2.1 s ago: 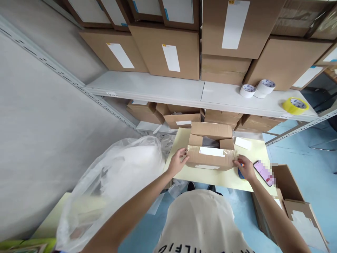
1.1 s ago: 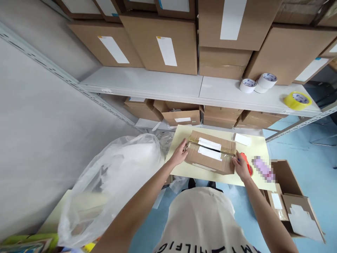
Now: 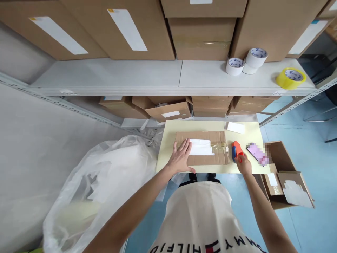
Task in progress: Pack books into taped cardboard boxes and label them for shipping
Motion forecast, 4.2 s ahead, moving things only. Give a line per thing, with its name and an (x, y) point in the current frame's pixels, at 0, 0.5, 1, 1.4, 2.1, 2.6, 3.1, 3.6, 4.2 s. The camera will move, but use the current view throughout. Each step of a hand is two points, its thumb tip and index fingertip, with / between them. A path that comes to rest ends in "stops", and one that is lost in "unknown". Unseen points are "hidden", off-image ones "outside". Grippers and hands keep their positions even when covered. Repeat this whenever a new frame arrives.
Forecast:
small brown cardboard box with white labels: (202, 148) (202, 146) (203, 147) (203, 147) (203, 147) (202, 148) (199, 147) (184, 147) (184, 147)
orange and blue tape dispenser: (237, 151) (237, 136) (189, 153) (174, 161) (200, 146) (204, 144) (235, 139) (225, 141) (223, 147)
left hand: (196, 167)/(193, 142) (198, 164)/(193, 141) (195, 137)/(196, 136) (197, 138)/(194, 139) (177, 146)/(172, 142) (193, 168)/(188, 140) (189, 166)/(183, 140) (214, 165)/(208, 141) (213, 164)/(211, 149)
right hand: (234, 155)/(235, 154) (246, 136)/(246, 143) (216, 134)/(225, 139) (213, 134)/(225, 139) (216, 135)/(229, 141) (214, 135)/(228, 141) (237, 136)/(248, 141) (223, 139)/(232, 144) (219, 144)/(224, 147)

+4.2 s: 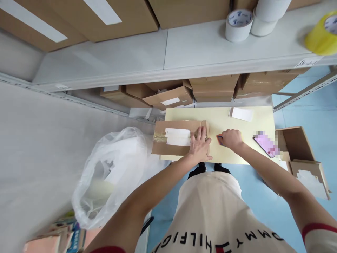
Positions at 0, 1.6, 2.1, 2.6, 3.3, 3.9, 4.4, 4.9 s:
small brown cardboard box with white labels: (180, 138) (182, 136) (192, 133) (190, 132) (187, 135) stops
orange and blue tape dispenser: (221, 140) (233, 147) (233, 147) (233, 147) (241, 146) (237, 147) (237, 149) (218, 166)
left hand: (211, 157)/(210, 140) (144, 143)/(159, 135) (170, 132)/(169, 124) (170, 131)/(161, 120) (245, 133)/(241, 134) (247, 128)/(241, 135) (235, 135)/(230, 136) (215, 138)/(211, 135)
right hand: (218, 135)/(225, 138) (200, 150)/(201, 128) (209, 133)/(211, 129) (220, 142)/(226, 137) (244, 154)/(239, 153) (240, 154)/(235, 153) (242, 153)/(232, 157) (225, 165)/(215, 170)

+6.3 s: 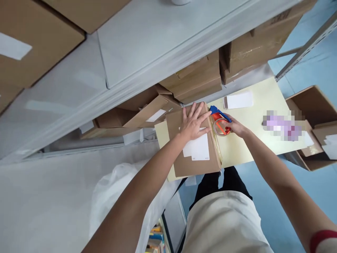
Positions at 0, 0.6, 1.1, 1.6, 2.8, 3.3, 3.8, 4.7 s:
small brown cardboard box with white labels: (194, 141) (192, 137) (188, 127) (186, 129) (192, 134) (190, 132) (183, 133) (179, 136)
orange and blue tape dispenser: hidden (226, 182) (228, 159) (229, 137) hidden (229, 175) (230, 173) (233, 170)
left hand: (210, 130)/(210, 112) (213, 131)/(211, 111) (205, 140)/(197, 113) (215, 147)/(216, 116) (210, 149)/(205, 119) (212, 148)/(204, 119) (200, 158)/(188, 128) (209, 156)/(204, 129)

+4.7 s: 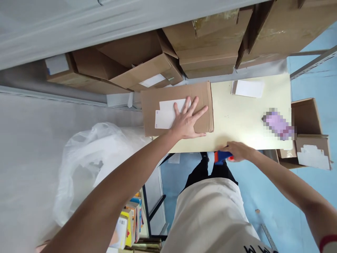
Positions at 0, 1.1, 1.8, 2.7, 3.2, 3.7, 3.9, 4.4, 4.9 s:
small brown cardboard box with white labels: (177, 109) (168, 116) (168, 116) (179, 116) (181, 133) (188, 125) (188, 126) (182, 129) (182, 129)
orange and blue tape dispenser: (223, 156) (192, 107) outside outside stops
left hand: (205, 137)/(208, 108) (184, 137)/(180, 103) outside (146, 135)/(155, 129) (145, 134)/(147, 127) (157, 126)/(154, 121) (154, 129)/(149, 114) (229, 104)/(230, 93) (237, 98)/(230, 95)
right hand: (227, 156)/(218, 145) (216, 148)/(210, 143) outside unknown

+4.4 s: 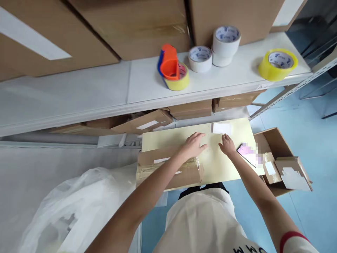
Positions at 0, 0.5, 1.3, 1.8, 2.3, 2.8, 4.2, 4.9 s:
white shipping label: (222, 128) (222, 128) (221, 128) (223, 121) (213, 123) (214, 128) (188, 163) (126, 234)
left hand: (205, 145)/(206, 137) (214, 136)/(210, 133) (217, 121)/(215, 127) (220, 129)/(222, 129) (203, 120)/(197, 113) (215, 123)/(214, 126) (183, 177)/(180, 170) outside/(124, 250)
right hand: (219, 143)/(220, 135) (222, 138)/(220, 130) (228, 133)/(226, 135) (222, 131)/(220, 129) (219, 121)/(218, 123) (218, 123)/(216, 127) (189, 179)/(187, 169) outside

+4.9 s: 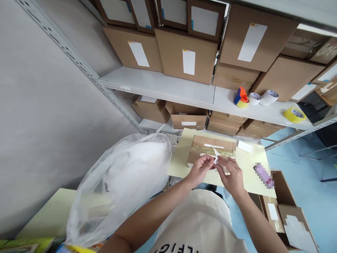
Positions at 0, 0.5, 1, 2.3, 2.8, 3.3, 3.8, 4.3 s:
white shipping label: (216, 156) (213, 152) (231, 149) (220, 145) (214, 151) stops
left hand: (215, 160)/(213, 164) (201, 148)/(199, 152) unknown
right hand: (218, 165)/(215, 163) (224, 158)/(223, 161) (237, 157)/(236, 161) (231, 148)/(228, 148) (223, 153)/(222, 153) (216, 158)/(215, 149) (215, 166)/(216, 154) (226, 156)/(235, 153)

